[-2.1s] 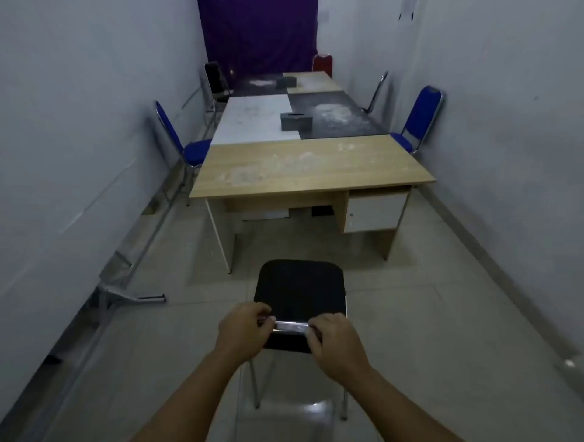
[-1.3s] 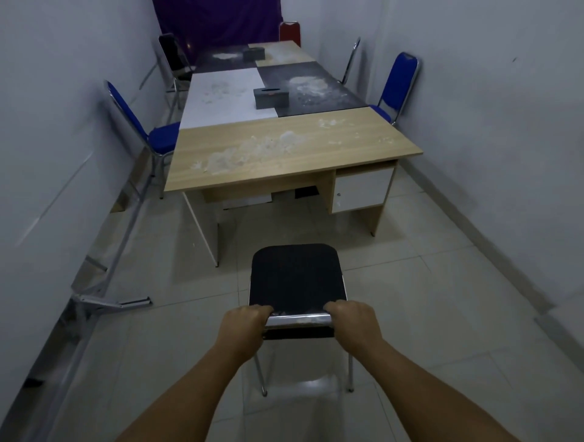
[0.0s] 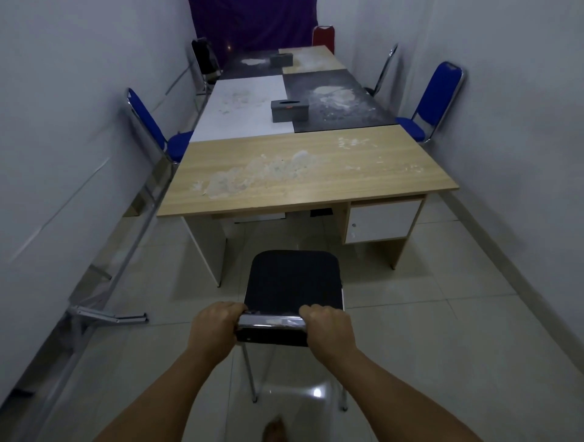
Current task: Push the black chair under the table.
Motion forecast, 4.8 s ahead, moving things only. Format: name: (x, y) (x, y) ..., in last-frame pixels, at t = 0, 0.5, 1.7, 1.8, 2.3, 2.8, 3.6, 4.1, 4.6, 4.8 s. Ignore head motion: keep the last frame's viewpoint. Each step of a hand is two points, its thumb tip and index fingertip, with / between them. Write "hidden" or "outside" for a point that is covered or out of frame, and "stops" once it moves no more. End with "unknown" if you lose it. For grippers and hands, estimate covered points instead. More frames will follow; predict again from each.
black chair with chrome frame: (290, 297) (286, 284) (266, 228) (268, 224) (273, 203) (280, 186) (285, 180) (283, 179) (268, 187) (268, 187)
left hand: (236, 339)/(245, 323) (246, 337)/(256, 322) (244, 269)/(252, 257) (244, 264)/(252, 253) (251, 244)/(256, 232) (279, 203)/(270, 192) (270, 186)/(266, 183) stops
right hand: (319, 349)/(312, 336) (332, 324)/(323, 319) (308, 262)/(303, 258) (308, 259)/(303, 254) (284, 214)/(294, 205) (298, 195)/(309, 189) (298, 183)/(305, 178) stops

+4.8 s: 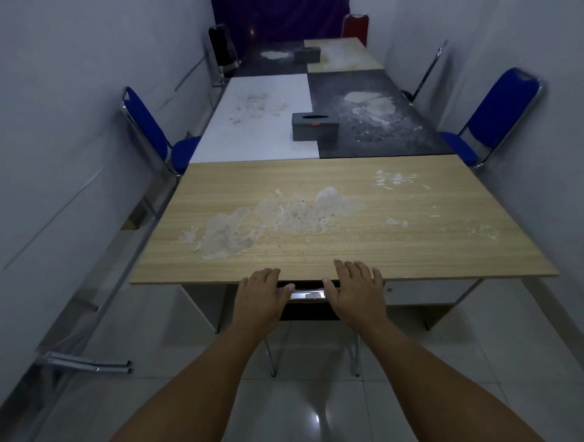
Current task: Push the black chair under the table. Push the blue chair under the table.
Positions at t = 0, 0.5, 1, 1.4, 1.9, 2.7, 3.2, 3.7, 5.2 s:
left hand: (290, 284)/(276, 271) (217, 298)/(206, 291) (107, 308)/(91, 295) (1, 290)/outside outside (8, 182)/(4, 179) (28, 149)/(28, 148) (40, 132)/(38, 127) (104, 83)/(105, 81)
right hand: (328, 280)/(338, 266) (271, 287)/(278, 275) (152, 294)/(164, 264) (41, 272)/(70, 238) (17, 243)/(47, 217) (41, 174)/(61, 158) (62, 145)/(80, 134) (67, 129)/(85, 119) (113, 97)/(124, 92)

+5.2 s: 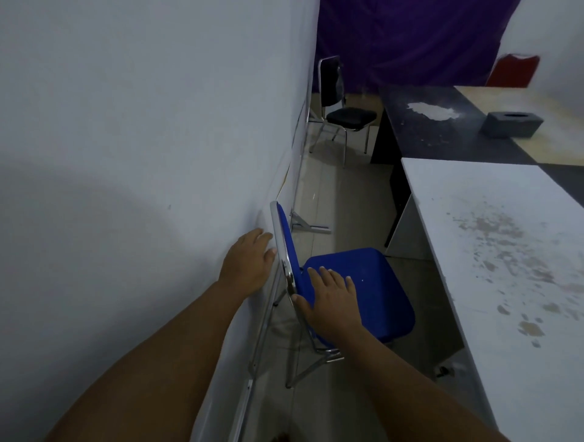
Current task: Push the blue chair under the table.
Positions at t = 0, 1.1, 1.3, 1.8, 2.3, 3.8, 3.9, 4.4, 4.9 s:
blue chair with chrome frame: (342, 284) (351, 291) (360, 290) (369, 290) (370, 295) (387, 281) (391, 278) (390, 286) (395, 292)
left hand: (272, 247)/(268, 233) (315, 258)/(310, 253) (337, 265)/(329, 259) (366, 280)/(358, 269) (378, 287)/(366, 273) (371, 218)/(364, 227) (376, 216)/(368, 225) (387, 215)/(370, 225) (389, 216)/(372, 224)
right hand: (296, 292)/(310, 265) (315, 285)/(321, 259) (335, 295)/(341, 266) (375, 311)/(376, 281) (393, 318)/(389, 294) (387, 281)/(395, 266) (391, 278)/(398, 264) (397, 259)/(405, 258) (395, 254)/(403, 259)

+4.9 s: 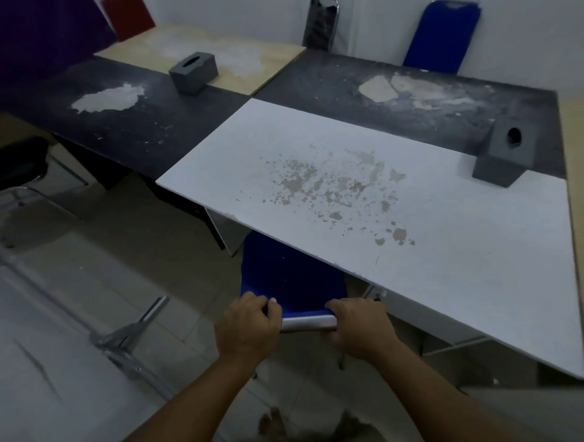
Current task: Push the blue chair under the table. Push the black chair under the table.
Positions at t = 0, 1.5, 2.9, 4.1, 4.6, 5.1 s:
blue chair with chrome frame: (294, 292) (280, 262) (290, 251) (321, 286) stops
left hand: (271, 300)/(263, 324) (257, 239)/(246, 254) (275, 217)/(271, 229) (278, 222)/(280, 208) (253, 208)/(249, 192) (165, 192)/(156, 179)
right hand: (321, 325)/(326, 314) (292, 281)/(300, 278) (317, 236)/(330, 241) (309, 242)/(329, 231) (275, 223)/(295, 205) (191, 192)/(205, 176)

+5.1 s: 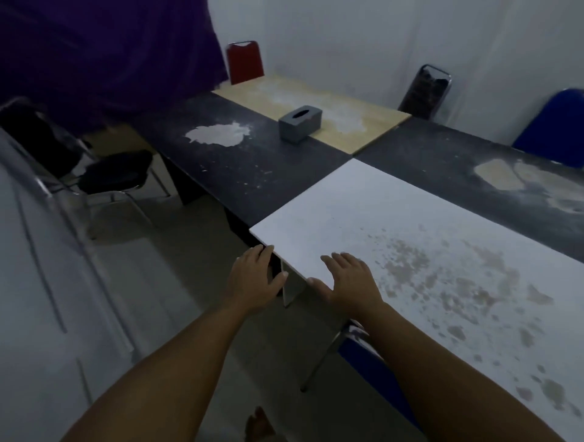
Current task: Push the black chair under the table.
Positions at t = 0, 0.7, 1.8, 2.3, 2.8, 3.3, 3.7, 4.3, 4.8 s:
left hand: (284, 271)/(269, 247) (179, 234)/(164, 217) (119, 169)/(103, 168) (92, 153)/(76, 151) (40, 131)/(31, 133) (19, 132)/(13, 138) (12, 119)/(8, 126) (16, 111)/(11, 115) (5, 99)/(2, 103)
right hand: (312, 278)/(323, 255) (207, 224)/(219, 208) (143, 164)/(152, 157) (114, 146)/(123, 144) (72, 127)/(79, 122) (58, 129)/(64, 122) (55, 116)/(61, 110) (55, 108)/(61, 104) (38, 100)/(44, 97)

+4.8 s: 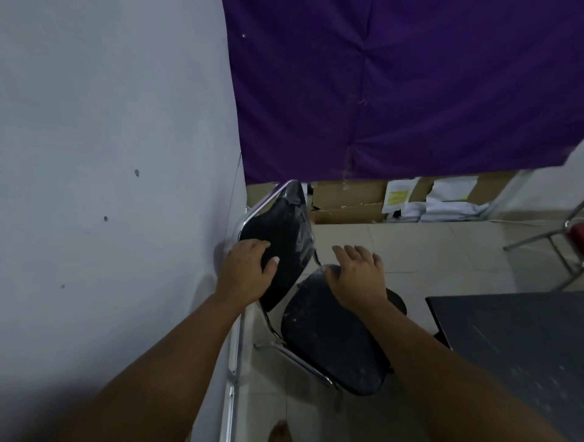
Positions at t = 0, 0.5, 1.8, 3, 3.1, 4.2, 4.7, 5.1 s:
black chair with plastic-wrapped backrest: (312, 301) (312, 301) (319, 265) (337, 227) (336, 226) (342, 211) stops
left hand: (276, 256)/(267, 245) (261, 233)/(251, 220) (308, 177)/(302, 176) (343, 153)/(340, 154) (344, 155)/(339, 156) (380, 140)/(386, 144) (383, 154)/(389, 157) (370, 159)/(370, 162)
right hand: (326, 266)/(336, 251) (292, 235)/(301, 223) (322, 173)/(328, 165) (355, 149)/(368, 149) (358, 148)/(371, 148) (387, 149)/(404, 156) (393, 169)/(408, 184) (379, 182)/(386, 198)

